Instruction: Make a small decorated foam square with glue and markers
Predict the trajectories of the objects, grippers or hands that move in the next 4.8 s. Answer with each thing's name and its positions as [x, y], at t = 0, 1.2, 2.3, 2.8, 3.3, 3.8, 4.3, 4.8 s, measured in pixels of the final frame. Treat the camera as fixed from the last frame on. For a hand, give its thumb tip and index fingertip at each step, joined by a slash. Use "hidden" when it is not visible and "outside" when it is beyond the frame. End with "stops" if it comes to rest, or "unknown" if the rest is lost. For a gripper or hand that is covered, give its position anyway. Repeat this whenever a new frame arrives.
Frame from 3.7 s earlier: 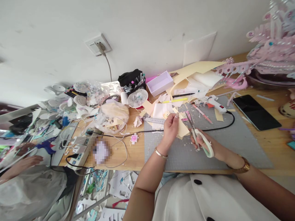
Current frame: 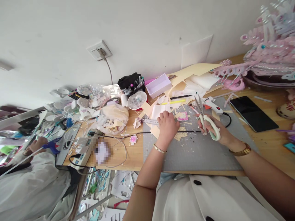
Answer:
white-handled scissors: [204, 118] [202, 120] [200, 122] [200, 123] [200, 123] [199, 123] [199, 124] [198, 128]
left hand: [176, 121]/[172, 117] [177, 109]/[179, 110] [176, 108]/[176, 107] [146, 126]/[147, 125] [172, 124]/[171, 117] [170, 126]/[169, 120] [171, 125]/[171, 122] [177, 111]/[172, 111]
right hand: [202, 122]/[197, 119] [199, 124]/[197, 122] [198, 125]/[192, 121] [197, 128]/[197, 125] [196, 128]/[195, 122] [196, 128]/[195, 124] [197, 127]/[194, 125] [202, 131]/[190, 133]

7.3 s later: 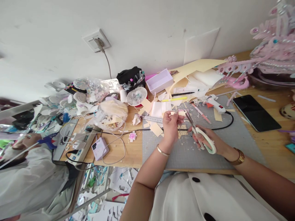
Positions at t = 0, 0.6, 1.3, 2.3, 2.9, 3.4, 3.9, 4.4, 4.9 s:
white-handled scissors: [197, 130] [197, 129] [197, 128] [206, 125] [200, 128] [196, 131] [195, 132] stops
left hand: [179, 109]/[173, 114] [181, 111]/[177, 120] [183, 112]/[178, 121] [184, 112]/[175, 113] [182, 110]/[178, 113] [182, 112]/[179, 121] [182, 114]/[179, 123] stops
right hand: [192, 134]/[191, 133] [193, 132]/[193, 133] [193, 133]/[194, 133] [205, 128]/[196, 127] [200, 130]/[192, 131] [194, 136]/[189, 135] [191, 138]/[191, 137] stops

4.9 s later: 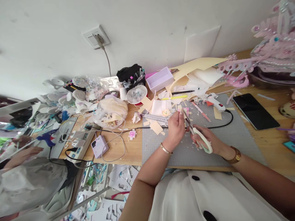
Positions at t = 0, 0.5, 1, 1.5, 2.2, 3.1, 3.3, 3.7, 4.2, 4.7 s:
white-handled scissors: [195, 130] [195, 130] [195, 131] [195, 131] [196, 130] [198, 127] [213, 113] [210, 106] [209, 110] [197, 130]
small cream paper strip: [180, 109] [180, 109] [180, 110] [182, 111] [184, 112] [188, 116] [189, 116] [195, 118] [181, 110] [168, 109]
left hand: [182, 111]/[180, 122] [182, 111]/[181, 122] [183, 111]/[181, 122] [184, 111]/[182, 122] [186, 113]/[184, 124] [188, 113]/[187, 125] [192, 114]/[189, 123] [200, 122]/[192, 123] [184, 109]/[184, 118] [168, 106]/[169, 116]
right hand: [190, 135]/[190, 136] [188, 137]/[191, 135] [187, 138]/[189, 135] [187, 137]/[191, 135] [189, 136]/[193, 135] [189, 131]/[193, 132] [203, 116]/[203, 114] [194, 115]/[204, 109] [200, 111]/[200, 115] [190, 137]/[184, 131]

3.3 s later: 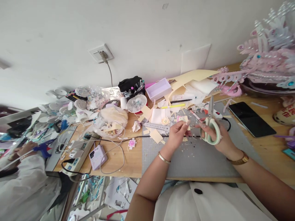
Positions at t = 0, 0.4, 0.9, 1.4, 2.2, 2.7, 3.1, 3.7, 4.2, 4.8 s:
white-handled scissors: [211, 121] [207, 115] [207, 118] [196, 138] [191, 135] [190, 135] [190, 135] [191, 134] [189, 127] [189, 127]
small cream paper strip: [188, 125] [193, 127] [180, 119] [167, 117] [174, 117] [173, 117] [174, 117] [174, 117] [174, 113] [176, 112]
left hand: [190, 122]/[188, 131] [198, 130]/[192, 132] [182, 118]/[183, 126] [167, 115]/[169, 125] [174, 118]/[176, 127] [174, 118]/[176, 127] [174, 118]/[176, 127] [174, 118]/[177, 127] [173, 111]/[175, 122] [169, 110]/[183, 108]
right hand: [200, 124]/[201, 122] [192, 123]/[201, 117] [198, 120]/[198, 123] [189, 145]/[183, 140] [184, 141]/[190, 143] [184, 140]/[190, 142] [184, 140]/[190, 143] [184, 141]/[189, 141] [182, 133]/[188, 133] [184, 130]/[189, 137]

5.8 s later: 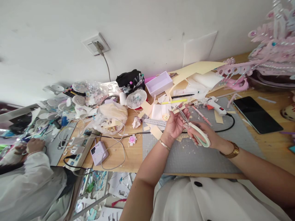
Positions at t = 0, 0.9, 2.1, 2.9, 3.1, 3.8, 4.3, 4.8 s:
white-handled scissors: [190, 125] [190, 125] [215, 142] [219, 145] stops
small cream paper strip: [178, 109] [178, 109] [172, 111] [190, 118] [198, 110] [198, 109] [195, 117] hidden
pink decorated square with cream tabs: [184, 117] [184, 117] [184, 117] [185, 115] [183, 116] [185, 117] [190, 122] [188, 118]
left hand: [169, 108]/[181, 106] [170, 108]/[181, 106] [172, 108]/[172, 110] [184, 111]/[186, 118] [185, 117]/[181, 111] [181, 120]/[181, 114] [179, 121]/[186, 120] [186, 115]/[184, 119]
right hand: [186, 131]/[190, 133] [184, 133]/[189, 132] [221, 147]/[213, 136] [193, 117]/[192, 118] [203, 109]/[201, 110] [200, 110]/[199, 111] [198, 118]/[196, 118] [192, 118]/[192, 118]

